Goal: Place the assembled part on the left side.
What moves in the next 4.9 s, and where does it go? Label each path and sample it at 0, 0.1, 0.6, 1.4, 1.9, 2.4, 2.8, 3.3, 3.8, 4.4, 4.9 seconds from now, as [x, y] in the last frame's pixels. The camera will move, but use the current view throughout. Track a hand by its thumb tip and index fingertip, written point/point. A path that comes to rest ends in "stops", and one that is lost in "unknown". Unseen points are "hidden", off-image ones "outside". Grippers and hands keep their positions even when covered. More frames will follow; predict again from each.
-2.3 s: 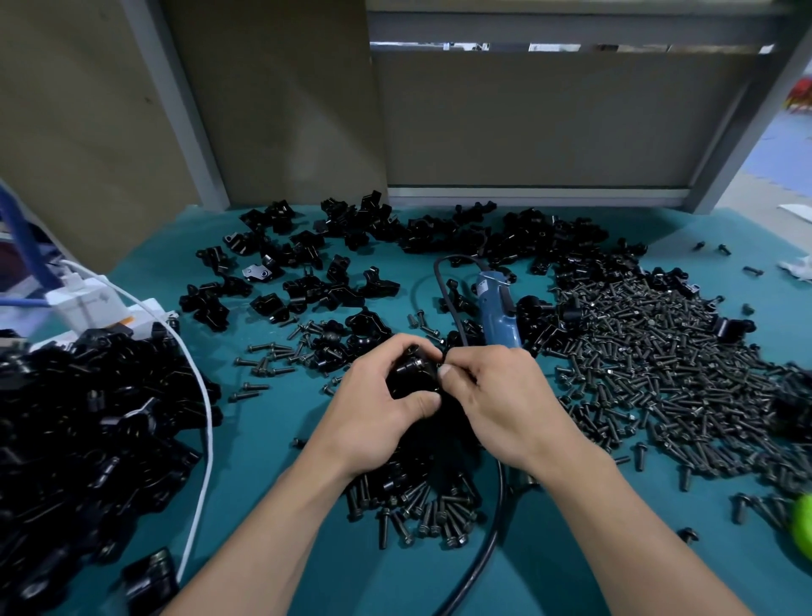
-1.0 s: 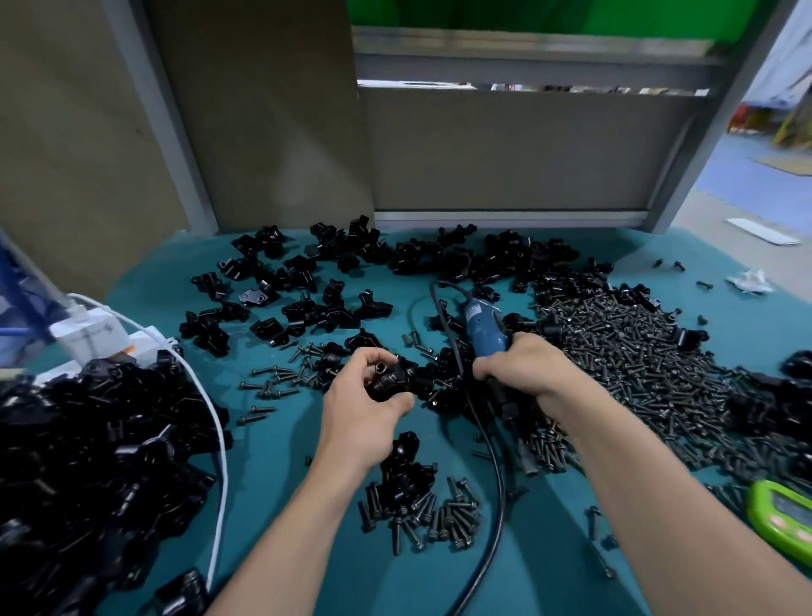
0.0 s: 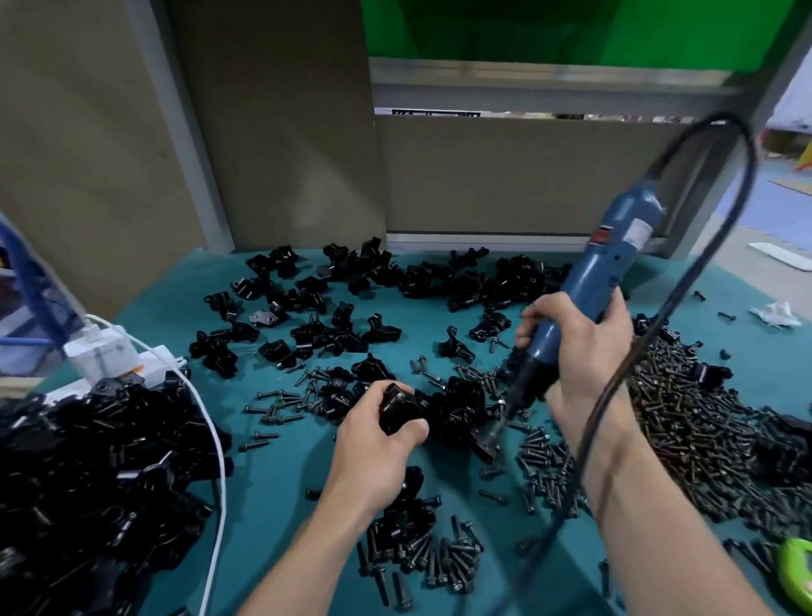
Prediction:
blue electric screwdriver: [580, 295] [568, 306] [557, 312] [559, 306] [551, 309] [540, 317] [534, 321] [531, 321] [539, 365] [514, 372] [514, 372]
black clamp assembly with screws: [401, 408] [400, 409] [403, 413] [405, 415] [396, 414] [392, 421] [393, 423] [406, 449] [379, 415] [257, 379] [55, 409]
left hand: [420, 414]/[415, 396] [420, 414]/[414, 388] [428, 425]/[420, 384] [428, 430]/[428, 395] [423, 428]/[420, 396] [419, 431]/[418, 399] [418, 432]/[417, 398] [421, 436]/[430, 419] [400, 426]/[389, 403] [246, 332]/[270, 350] outside
right hand: [536, 303]/[567, 286] [530, 301]/[553, 294] [520, 307]/[545, 299] [520, 306]/[538, 298] [509, 309]/[527, 301] [499, 316]/[520, 308] [497, 319]/[517, 313] [497, 315]/[508, 299] [512, 352]/[526, 335] [330, 386]/[353, 352] [31, 397]/[16, 386]

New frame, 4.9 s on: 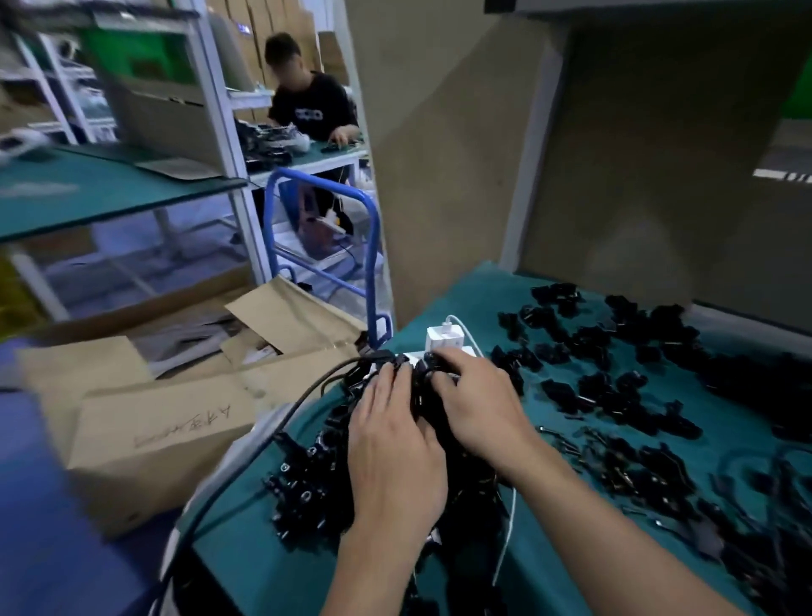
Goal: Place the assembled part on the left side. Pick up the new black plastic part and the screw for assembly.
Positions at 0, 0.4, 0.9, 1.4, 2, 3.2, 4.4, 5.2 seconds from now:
black clamp assembly with screws: [425, 377] [448, 373] stops
black plastic clamp body: hidden hidden hidden [673, 477] [795, 560] [649, 474] [718, 574] [699, 564]
small black plastic clamp cap: hidden hidden hidden hidden hidden outside [769, 602] [729, 552]
left hand: [414, 408]/[402, 355] [444, 406]/[421, 362] [518, 416]/[508, 379] [638, 504]/[646, 456] [778, 547]/[788, 548] [644, 474]/[666, 464] [762, 606]/[763, 588] outside/[751, 597]
right hand: [436, 373]/[425, 360] [492, 398]/[463, 381] [656, 438]/[645, 407] [710, 484]/[692, 469] [793, 590]/outside outside [774, 562]/[733, 579] [731, 587]/[736, 544]

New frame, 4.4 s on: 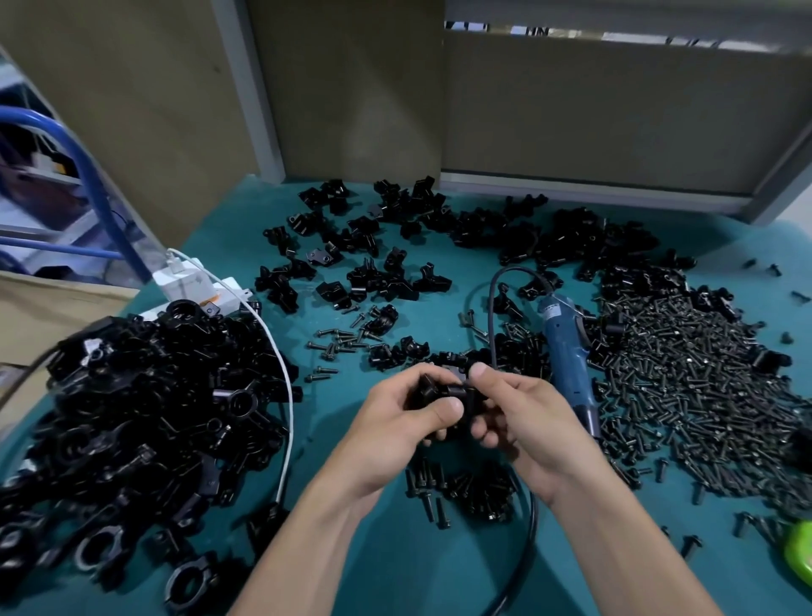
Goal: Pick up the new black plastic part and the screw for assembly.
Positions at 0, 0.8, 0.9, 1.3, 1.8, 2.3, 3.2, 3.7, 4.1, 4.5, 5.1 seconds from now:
black plastic clamp body: [434, 395] [423, 394] [423, 393] [426, 393] [437, 389] [440, 384] [413, 386] [418, 387] [428, 380] [447, 377] [454, 380]
small black plastic clamp cap: [468, 398] [439, 375] [437, 374] [440, 379] [454, 381] [460, 376] [417, 370] [422, 373] [440, 367] [462, 365] [468, 370]
dark metal screw: hidden hidden hidden hidden hidden hidden hidden [443, 454] [493, 413] [471, 358] [482, 372]
left hand: [461, 403]/[462, 390] [452, 419]/[458, 400] [451, 420]/[461, 399] [441, 428]/[446, 393] [454, 421]/[460, 385] [470, 384]/[462, 350] [412, 386]/[408, 370] [418, 386]/[412, 371] [441, 376]/[417, 345] [464, 373]/[461, 353] [469, 382]/[463, 355]
right hand: [465, 367]/[449, 392] [446, 400]/[439, 367] [443, 403]/[437, 370] [441, 407]/[438, 378] [455, 410]/[452, 377] [446, 406]/[453, 382] [455, 482]/[459, 482] [477, 488]/[453, 479] [488, 424]/[480, 406] [469, 350]/[475, 347] [478, 369]/[485, 356]

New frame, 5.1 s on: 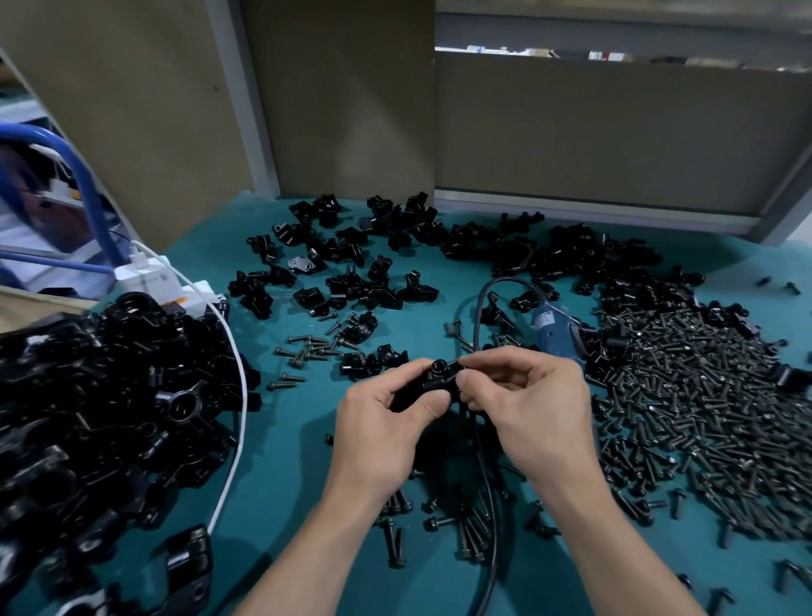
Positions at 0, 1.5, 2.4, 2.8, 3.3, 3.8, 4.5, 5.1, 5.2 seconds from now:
small black plastic clamp cap: [443, 373] [443, 379] [446, 379] [426, 362] [426, 364] [424, 367] [420, 364] [424, 365] [427, 366]
dark metal screw: [458, 376] [454, 379] [453, 376] [422, 352] [422, 355] [420, 357] [414, 356] [418, 358] [421, 359]
dark metal screw: hidden hidden hidden hidden hidden hidden hidden [484, 379] [466, 383]
left hand: [446, 390]/[435, 353] [450, 397]/[445, 366] [452, 401]/[445, 366] [423, 369]/[427, 363] [445, 397]/[442, 374] [442, 398]/[440, 373] [438, 395]/[439, 372] [444, 399]/[444, 369] [448, 401]/[451, 372]
right hand: [455, 373]/[461, 356] [456, 376]/[457, 393] [455, 375]/[463, 394] [528, 414]/[514, 408] [545, 425]/[514, 427] [522, 379]/[503, 385] [507, 435]/[489, 431] [503, 374]/[488, 377] [483, 382]/[469, 376]

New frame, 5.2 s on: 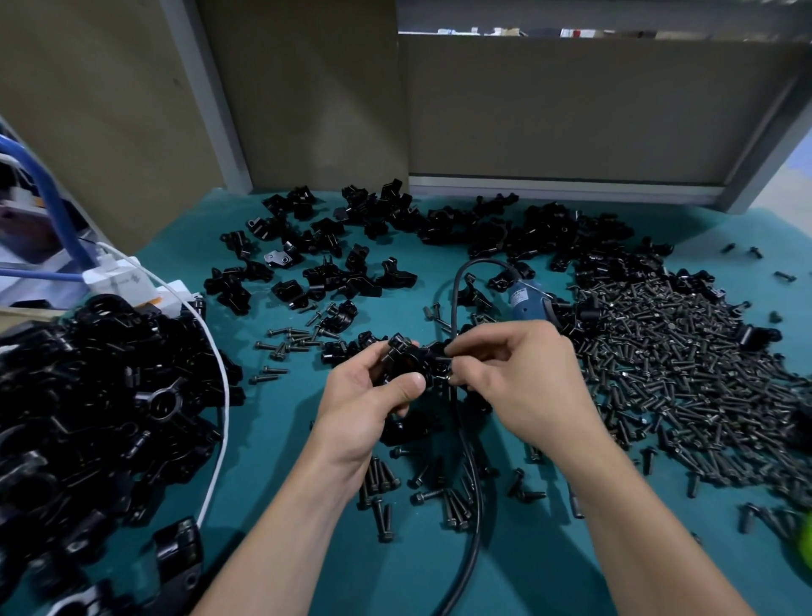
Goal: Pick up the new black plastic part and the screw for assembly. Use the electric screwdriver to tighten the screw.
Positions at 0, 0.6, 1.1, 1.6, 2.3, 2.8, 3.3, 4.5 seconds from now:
blue electric screwdriver: [533, 314] [533, 314] [533, 314] [533, 314] [544, 344] [573, 339] [627, 253] [589, 258]
small black plastic clamp cap: [405, 348] [417, 354] [419, 353] [423, 358] [410, 346] [401, 346] [413, 350] [408, 351]
dark metal screw: [398, 342] [413, 346] [414, 346] [417, 350] [404, 337] [394, 340] [406, 344] [400, 345]
dark metal screw: [444, 362] [434, 361] [437, 362] [439, 368] [430, 357] [420, 356] [431, 360] [426, 361]
left hand: [428, 380]/[428, 351] [441, 389]/[438, 356] [438, 391]/[439, 361] [445, 395]/[443, 364] [431, 378]/[429, 356] [424, 374]/[421, 354] [432, 380]/[395, 330] [427, 387]/[396, 347]
right hand: [460, 360]/[446, 354] [437, 350]/[447, 385] [443, 353]/[450, 383] [447, 365]/[449, 388] [515, 301]/[535, 329] [556, 320]/[570, 319] [571, 240]/[594, 243] [530, 249]/[549, 249]

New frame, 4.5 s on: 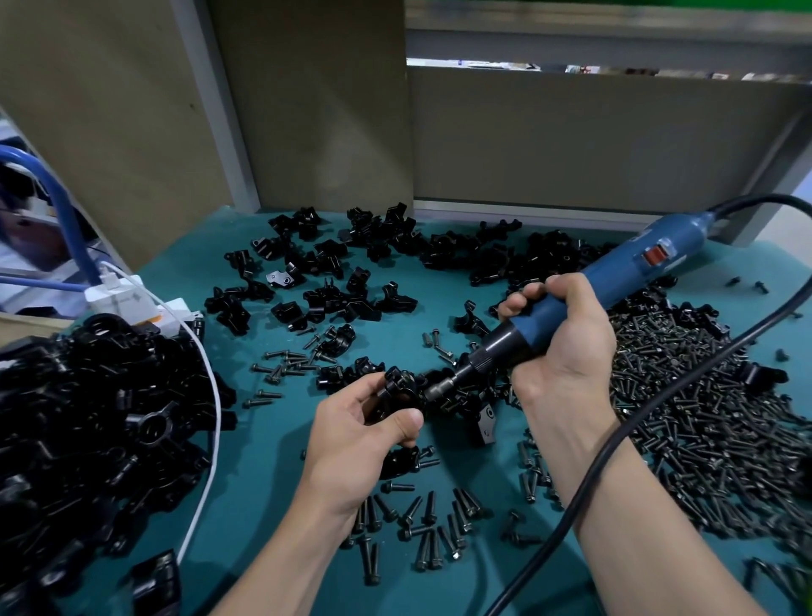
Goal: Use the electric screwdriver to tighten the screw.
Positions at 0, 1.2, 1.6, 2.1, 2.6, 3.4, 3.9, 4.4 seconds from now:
blue electric screwdriver: [587, 295] [581, 301] [593, 296] [564, 315] [583, 316] [590, 312] [580, 308] [568, 309]
black plastic clamp body: [398, 395] [396, 398] [406, 395] [355, 382] [398, 405] [397, 399] [391, 399] [391, 404]
small black plastic clamp cap: [403, 381] [407, 385] [414, 384] [363, 370] [418, 393] [417, 384] [404, 385] [401, 389]
left hand: [421, 418]/[391, 377] [399, 387]/[419, 407] [392, 381]/[436, 419] [338, 377]/[368, 391] [401, 417]/[410, 369] [398, 413]/[410, 369] [418, 403]/[417, 375] [411, 407]/[401, 388]
right hand: [529, 283]/[548, 284] [531, 282]/[547, 286] [554, 273]/[560, 266] [545, 294]/[545, 286] [551, 282]/[564, 287] [559, 285]/[573, 287] [541, 285]/[558, 288] [525, 287]/[542, 295]

